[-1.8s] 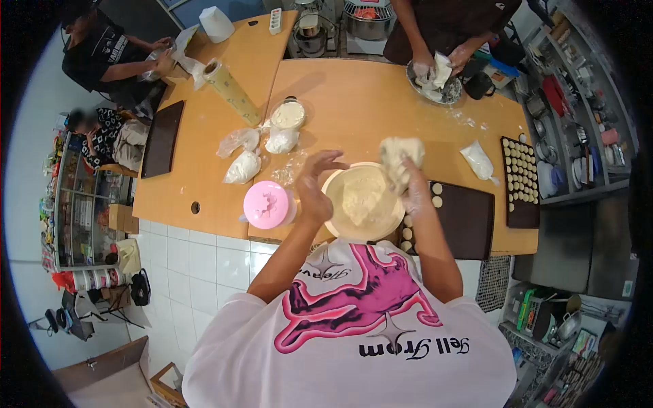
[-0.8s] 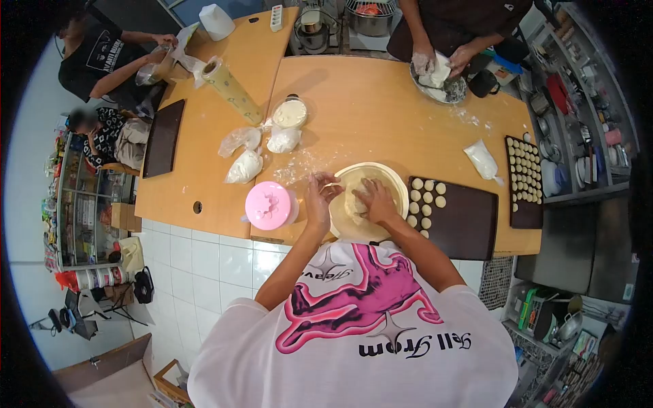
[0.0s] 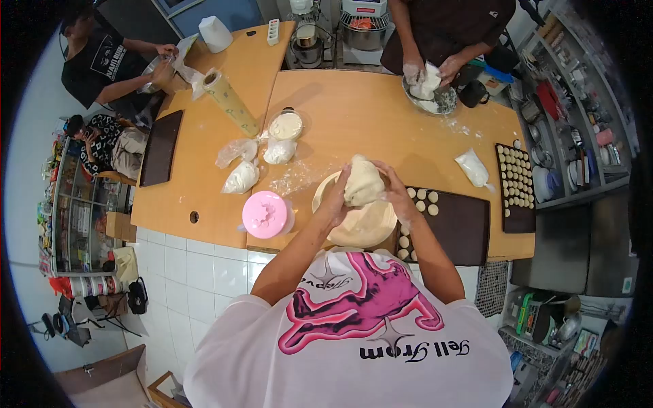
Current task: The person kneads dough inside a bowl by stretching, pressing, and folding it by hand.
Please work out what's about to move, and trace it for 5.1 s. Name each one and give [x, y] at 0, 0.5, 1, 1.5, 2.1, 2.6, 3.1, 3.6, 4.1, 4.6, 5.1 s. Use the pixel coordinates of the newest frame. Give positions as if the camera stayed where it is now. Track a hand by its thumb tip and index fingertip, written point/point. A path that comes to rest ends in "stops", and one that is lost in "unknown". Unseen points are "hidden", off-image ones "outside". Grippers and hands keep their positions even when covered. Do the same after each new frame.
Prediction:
large lump of pale dough: [363, 182] [364, 193] [371, 195] [378, 190] [369, 193] [378, 193] [366, 190] [366, 190] [357, 195] [386, 189] [378, 192]
left hand: [347, 166]/[359, 170] [358, 162]/[352, 175] [361, 170]/[353, 160] [341, 180]/[340, 168] [358, 180]/[358, 194] [340, 170]/[353, 169] [357, 172]/[357, 173] [359, 166]/[354, 171] [332, 153]/[347, 166] [375, 220]/[375, 199] [380, 186]/[375, 180]
right hand: [380, 193]/[371, 164] [359, 198]/[366, 185] [390, 188]/[380, 183] [382, 182]/[379, 175] [365, 185]/[377, 173] [401, 173]/[394, 172] [373, 185]/[378, 170] [371, 198]/[378, 180] [370, 213]/[372, 196] [376, 187]/[384, 179] [386, 178]/[386, 180]

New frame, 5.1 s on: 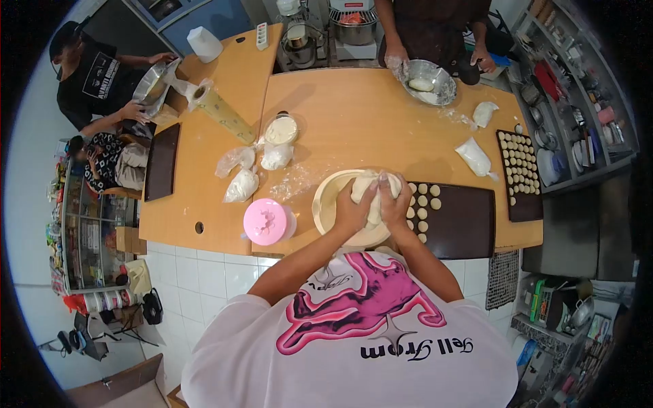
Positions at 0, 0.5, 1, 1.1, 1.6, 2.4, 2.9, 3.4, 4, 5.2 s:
large lump of pale dough: [373, 193] [368, 186] [363, 186] [358, 186] [365, 186] [369, 200] [372, 209] [360, 204] [372, 196] [356, 186]
left hand: [374, 187]/[370, 181] [368, 167]/[368, 174] [355, 155]/[354, 168] [347, 152]/[344, 163] [342, 165]/[355, 172] [360, 179]/[357, 168] [376, 194]/[372, 187] [341, 151]/[343, 179] [297, 159]/[307, 155] [329, 214]/[326, 214]
right hand: [380, 178]/[381, 180] [390, 173]/[377, 159] [374, 174]/[377, 172] [367, 182]/[371, 180] [368, 190]/[372, 183] [364, 219]/[375, 183] [372, 218]/[360, 202] [362, 217]/[353, 188] [370, 214]/[384, 186] [349, 199]/[351, 173]

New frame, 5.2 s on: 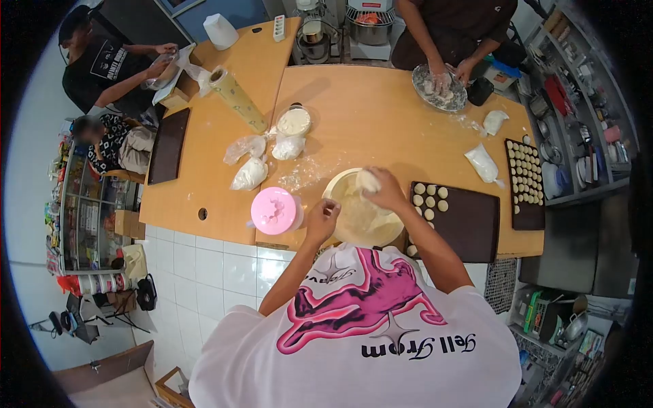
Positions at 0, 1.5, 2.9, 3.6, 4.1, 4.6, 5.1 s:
large lump of pale dough: [368, 182] [368, 228] [373, 206] [367, 196] [361, 198] [367, 197] [361, 198]
cream plastic mixing bowl: [364, 208] [374, 211] [372, 206] [370, 202] [370, 188] [378, 209] [378, 209]
left hand: [339, 208]/[336, 207] [342, 217]/[337, 206] [342, 206]/[339, 206] [338, 207]/[332, 198] [344, 202]/[342, 194] [332, 221]/[332, 218] [335, 229]/[334, 220]
right hand: [361, 194]/[364, 168] [381, 237]/[358, 234] [384, 219]/[377, 189] [363, 196]/[371, 182] [362, 209]/[358, 185] [364, 209]/[366, 188] [364, 214]/[365, 183]

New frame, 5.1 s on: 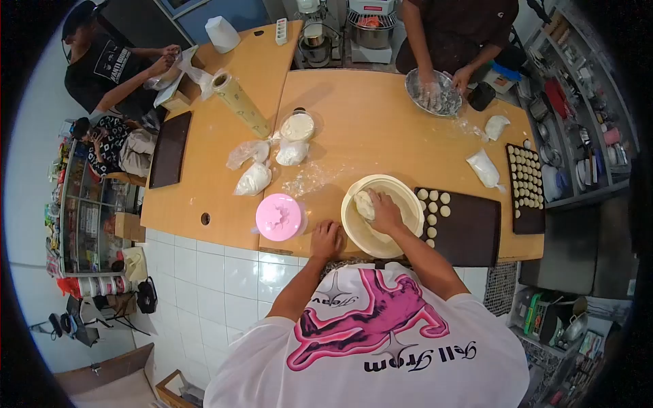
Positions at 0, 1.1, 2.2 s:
large lump of pale dough: [365, 204] [365, 203] [363, 223]
left hand: [339, 235]/[338, 226] [342, 227]/[338, 223] [348, 224]/[342, 220]
right hand: [368, 220]/[369, 189] [361, 217]/[372, 192] [366, 241]/[362, 213]

